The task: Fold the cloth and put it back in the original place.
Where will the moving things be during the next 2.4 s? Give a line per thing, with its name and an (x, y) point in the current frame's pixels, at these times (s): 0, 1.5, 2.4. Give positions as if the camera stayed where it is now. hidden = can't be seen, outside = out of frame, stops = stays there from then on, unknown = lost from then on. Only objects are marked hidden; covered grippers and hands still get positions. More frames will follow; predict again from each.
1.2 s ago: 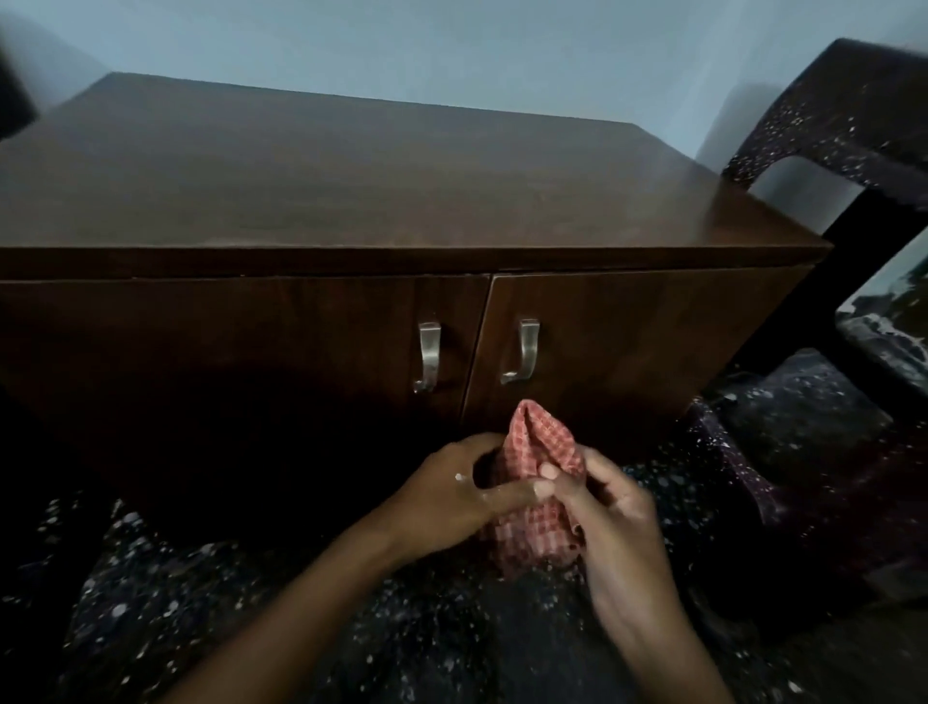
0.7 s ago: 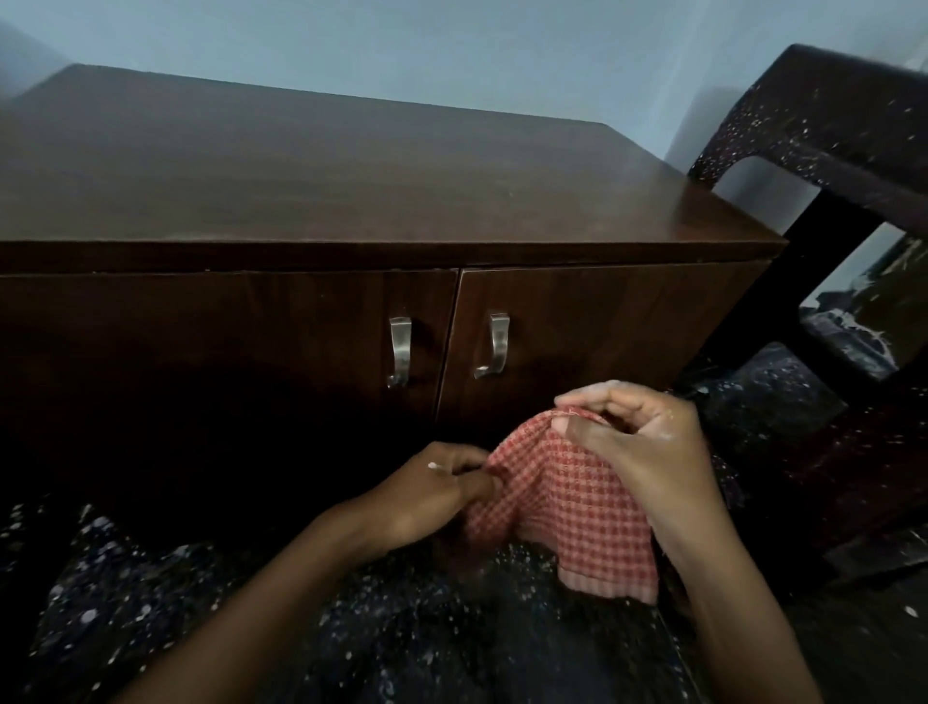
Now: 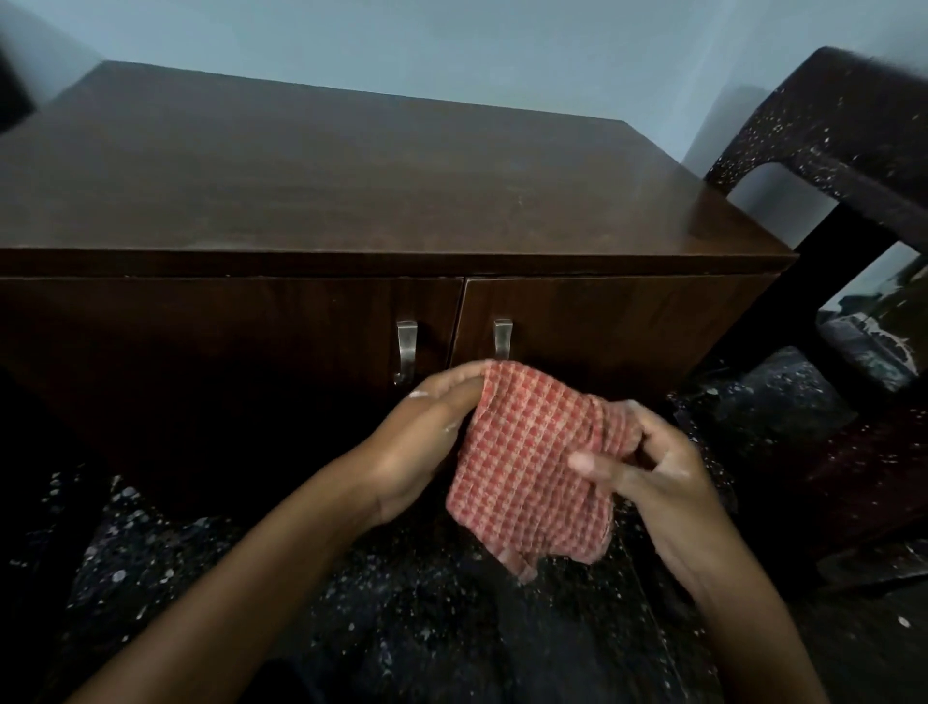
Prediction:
red checkered cloth: (534, 464) hidden outside

